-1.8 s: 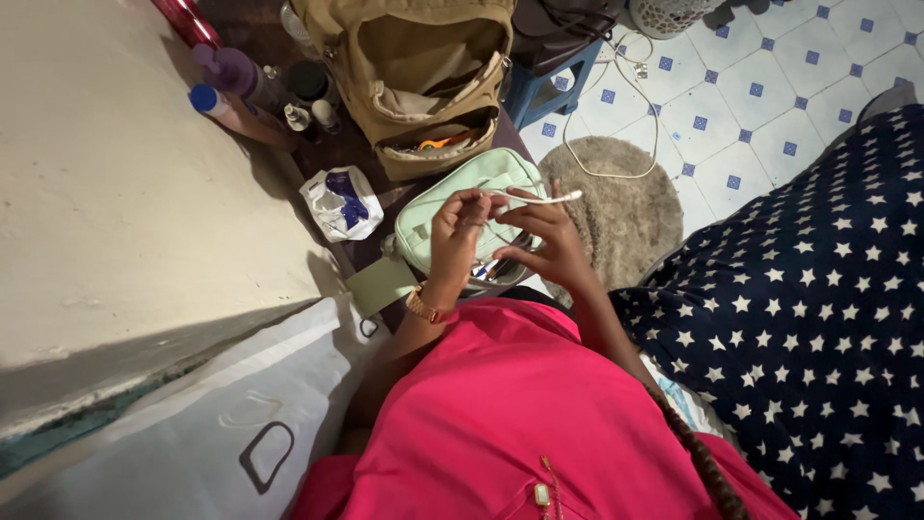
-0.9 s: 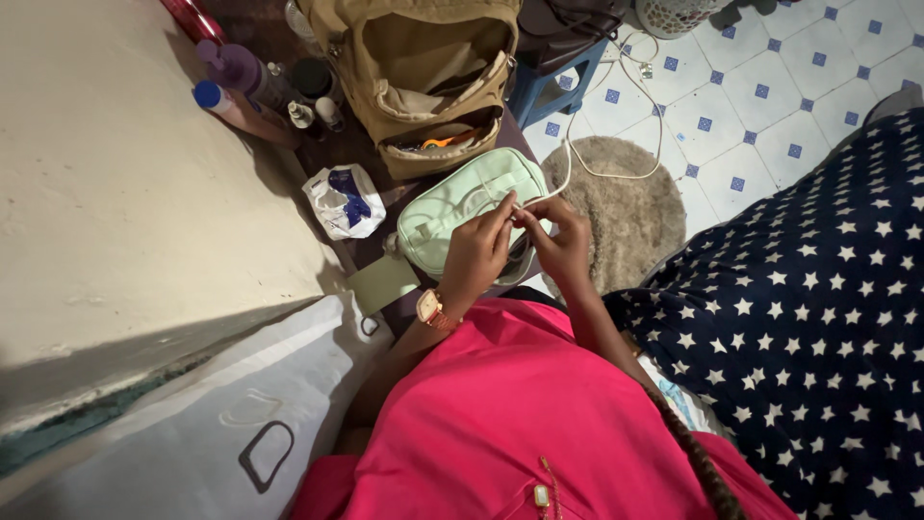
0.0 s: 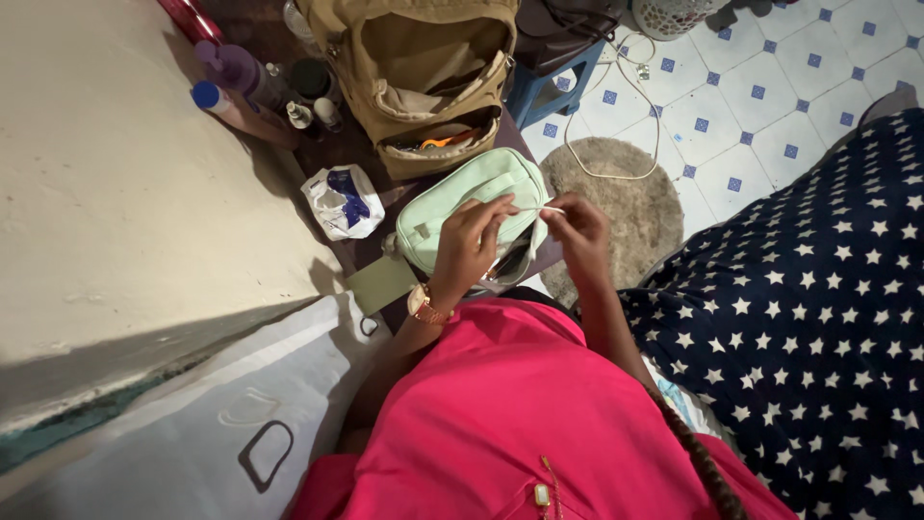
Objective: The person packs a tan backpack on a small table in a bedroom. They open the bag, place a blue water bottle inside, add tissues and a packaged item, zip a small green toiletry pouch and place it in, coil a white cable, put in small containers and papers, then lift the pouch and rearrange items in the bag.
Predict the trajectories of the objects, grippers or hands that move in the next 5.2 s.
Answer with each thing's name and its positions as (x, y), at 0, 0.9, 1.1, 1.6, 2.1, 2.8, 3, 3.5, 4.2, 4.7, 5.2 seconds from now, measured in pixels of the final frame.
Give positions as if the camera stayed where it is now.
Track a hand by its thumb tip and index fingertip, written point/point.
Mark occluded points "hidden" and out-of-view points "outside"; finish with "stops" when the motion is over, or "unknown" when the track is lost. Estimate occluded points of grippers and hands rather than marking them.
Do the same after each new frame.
white charging cable: (531, 214) (520, 223) (539, 200) (508, 202) (484, 211) (470, 203) (466, 213) (505, 216) (494, 227) (520, 239) (550, 273)
left hand: (505, 216)/(515, 193) (512, 223)/(517, 211) (501, 221)/(504, 219) (471, 187)/(490, 186) (459, 175)/(477, 185) (531, 233)/(539, 202) (526, 249)/(529, 199) (496, 221)/(498, 221) (465, 170)/(483, 172) (500, 203)/(507, 201) (535, 295)/(539, 301)
right hand: (546, 212)/(549, 210) (545, 207)/(535, 209) (593, 189)/(576, 196) (520, 218)/(515, 221) (492, 233)/(487, 245) (517, 241)/(511, 235) (517, 233)/(517, 245) (545, 224)/(539, 236) (515, 228)/(508, 234) (560, 222)/(519, 220) (576, 226)/(562, 234)

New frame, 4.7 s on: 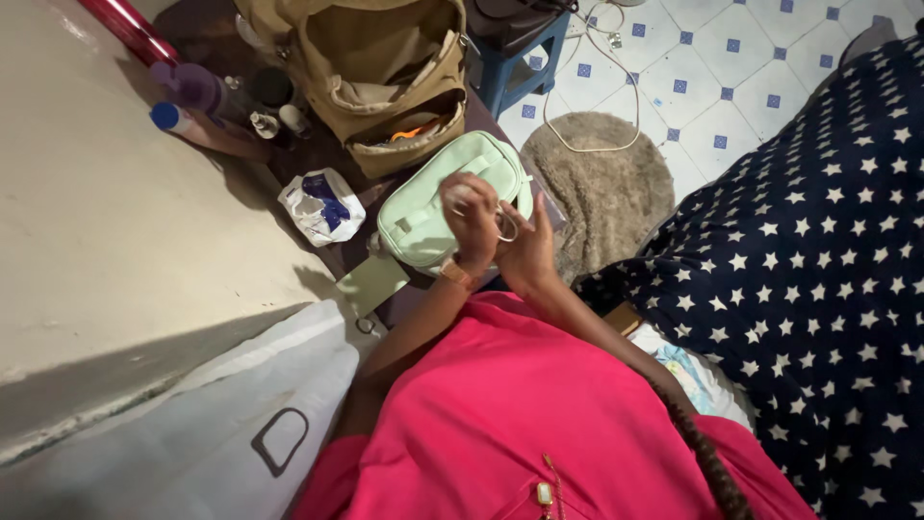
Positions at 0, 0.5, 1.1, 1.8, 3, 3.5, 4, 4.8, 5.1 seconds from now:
white charging cable: (500, 222) (536, 252) (511, 227) hidden hidden hidden hidden hidden hidden
mint green toiletry pouch: (442, 199) (442, 199) (449, 199) (454, 188) (423, 199) stops
tan backpack: (378, 75) (378, 75) (378, 75) (378, 75) (358, 50) (341, 37) (337, 47) (337, 63) (337, 63)
orange wristwatch: (407, 133) (407, 133) (407, 133) (407, 133) hidden hidden (413, 125) (566, 188) (533, 186)
keyring with keys and nail clipper: hidden hidden hidden hidden hidden hidden (389, 137) (556, 211) (477, 216)
left hand: (472, 189)/(480, 186) (519, 277)/(527, 282) (471, 215)/(481, 185) (488, 196)/(501, 178) (398, 179)/(401, 172) (405, 172)/(403, 164) (399, 161)/(364, 135) (470, 220)/(476, 195) (475, 221)/(478, 215)
right hand: (538, 200)/(498, 203) (558, 201)/(546, 210) (558, 201)/(551, 213) (488, 174)/(485, 170) (399, 126)/(393, 117) (399, 146)/(386, 134) (417, 138)/(419, 120) (565, 174)/(555, 173) (550, 225)/(529, 182)

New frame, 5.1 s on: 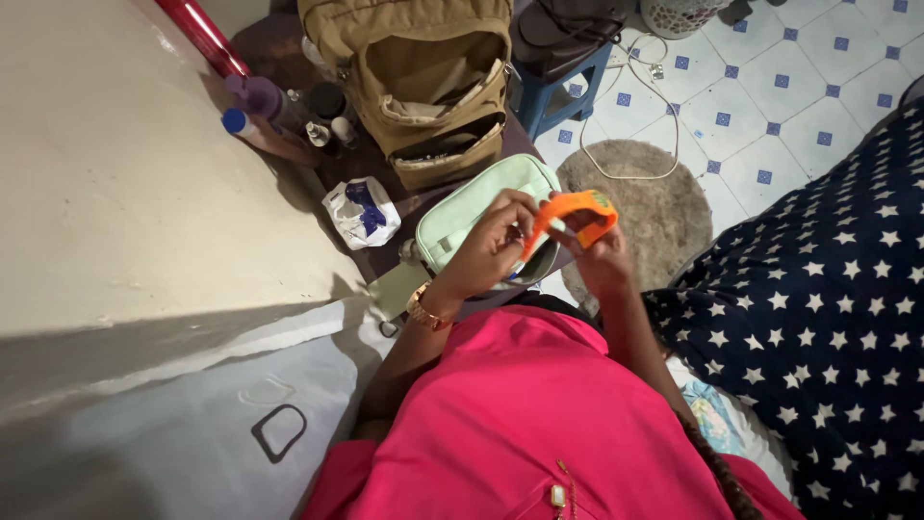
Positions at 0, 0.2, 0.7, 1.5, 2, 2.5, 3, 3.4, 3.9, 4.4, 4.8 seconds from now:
orange wristwatch: (580, 209) (584, 203) (600, 240) (617, 234) (620, 225) (616, 235) (654, 215) (650, 219) (642, 214) (623, 230) (519, 236)
keyring with keys and nail clipper: (523, 235) (546, 242) (518, 212) (518, 202) (542, 216) (518, 212) (579, 247) (554, 232) (391, 193) (359, 171) (363, 169)
left hand: (521, 240)/(526, 234) (543, 239)/(534, 240) (504, 201)/(518, 193) (500, 191)/(521, 157) (506, 204)/(537, 163) (501, 203)/(498, 169) (563, 265)/(554, 264) (550, 251)/(537, 256) (397, 190)/(383, 176) (372, 163)/(353, 154) (502, 235)/(506, 196)
right hand: (595, 248)/(575, 206) (546, 248)/(552, 213) (559, 236)/(570, 234) (553, 247)/(584, 245) (570, 237)/(602, 238) (569, 253)/(600, 246) (653, 215)/(637, 218) (595, 225)/(630, 226) (609, 205)/(627, 209) (603, 216)/(594, 230) (517, 267)/(529, 283)

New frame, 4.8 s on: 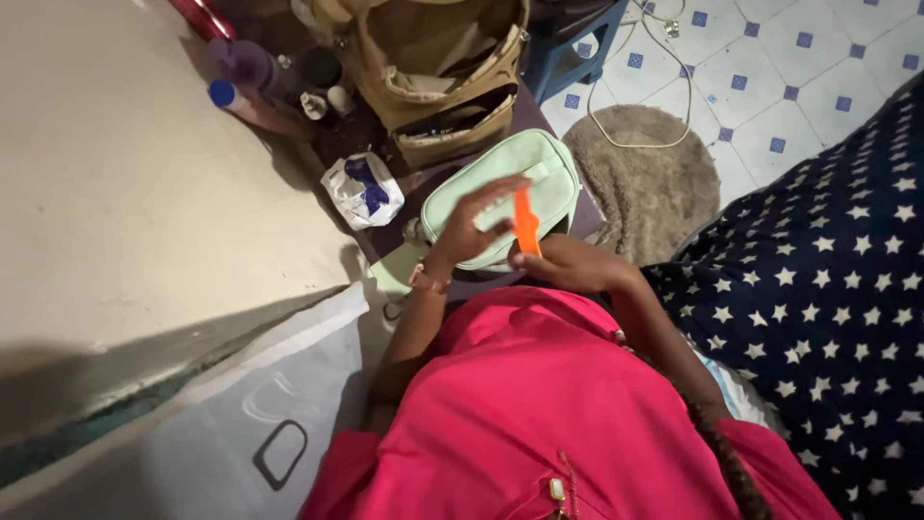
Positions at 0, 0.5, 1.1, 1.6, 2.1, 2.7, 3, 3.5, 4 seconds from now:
tan backpack: (433, 66) (433, 66) (433, 66) (433, 66) (433, 66) (433, 66) (433, 66) (433, 66) (415, 61)
orange wristwatch: (525, 222) (520, 203) (552, 195) (545, 202) (542, 201) (473, 189) (399, 200) (399, 180) hidden
left hand: (509, 223)/(514, 182) (519, 211)/(510, 180) (519, 210)/(523, 193) (522, 200)/(544, 198) (525, 191)/(533, 178) (464, 207)/(465, 197) (396, 207)/(399, 209) (403, 192)/(398, 194) (408, 135)/(410, 126)
right hand: (523, 255)/(535, 271) (539, 238)/(545, 230) (582, 201)/(577, 196) (545, 223)/(547, 206) (546, 227)/(542, 216) (477, 215)/(468, 216) (431, 242)/(429, 246) (441, 237)/(436, 236) (462, 151)/(450, 143)

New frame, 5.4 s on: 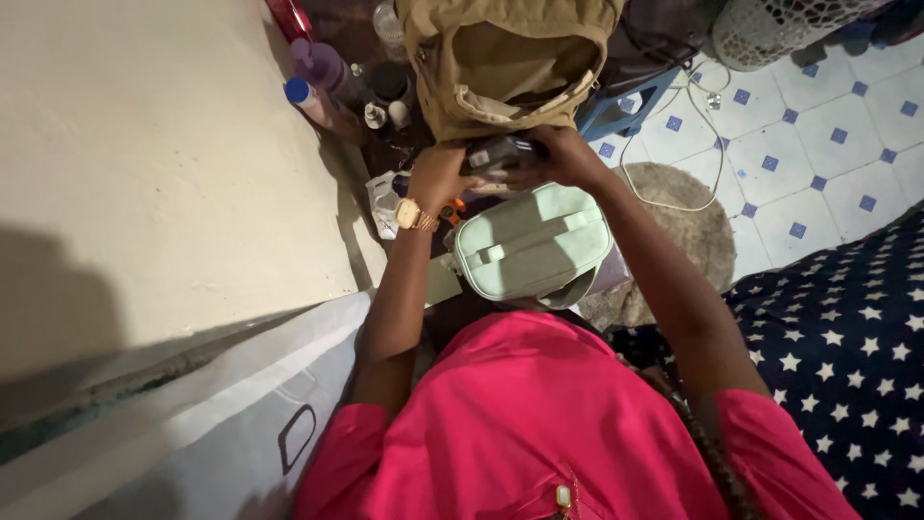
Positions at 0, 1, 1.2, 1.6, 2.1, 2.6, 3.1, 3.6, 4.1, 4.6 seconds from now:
tan backpack: (508, 72) (503, 99) (503, 99) (503, 99) (498, 101) (506, 55) (520, 79) (510, 84) (513, 74) (500, 72)
dark Oxford tin with small packets: (500, 155) (460, 222) (418, 251) (429, 287) (447, 310) stops
left hand: (478, 176)/(471, 149) (446, 206)/(444, 207) (416, 230)/(405, 239) (427, 255)/(414, 260) (456, 196)/(452, 172) (534, 137)/(532, 139) (532, 186)/(525, 187) (427, 118)/(413, 126) (420, 101)/(417, 105) (410, 61)/(422, 55)
right hand: (524, 163)/(522, 137) (499, 267)/(497, 225) (511, 258)/(510, 212) (526, 254)/(529, 217) (525, 183)/(524, 169) (525, 187)/(502, 186) (521, 200)/(523, 175) (497, 203)/(503, 146) (629, 63)/(622, 61) (560, 101)/(547, 96)

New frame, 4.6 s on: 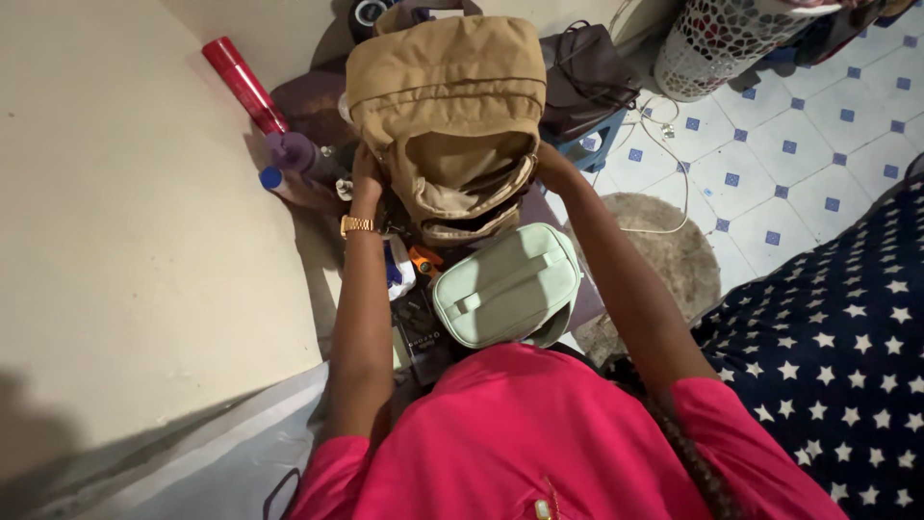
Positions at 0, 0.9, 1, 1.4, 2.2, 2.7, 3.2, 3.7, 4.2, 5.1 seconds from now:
tan backpack: (450, 127) (456, 129) (458, 129) (467, 131) (476, 154) (472, 156) (462, 145) (464, 158) (469, 158) (446, 148)
left hand: (372, 128)/(383, 121) (374, 124)/(385, 121) (389, 129)/(390, 127) (398, 135)/(396, 137) (403, 121)/(397, 132) (377, 147)/(381, 133) (383, 124)/(373, 127) (436, 154)/(448, 142) (433, 230)/(441, 220) (449, 260)/(446, 256)
right hand: (513, 142)/(502, 139) (508, 140)/(502, 130) (519, 136)/(510, 133) (524, 126)/(513, 125) (439, 149)/(438, 118) (398, 130)/(402, 124) (488, 75)/(495, 70) (570, 85)/(573, 87) (540, 143)/(534, 144) (426, 128)/(414, 55)

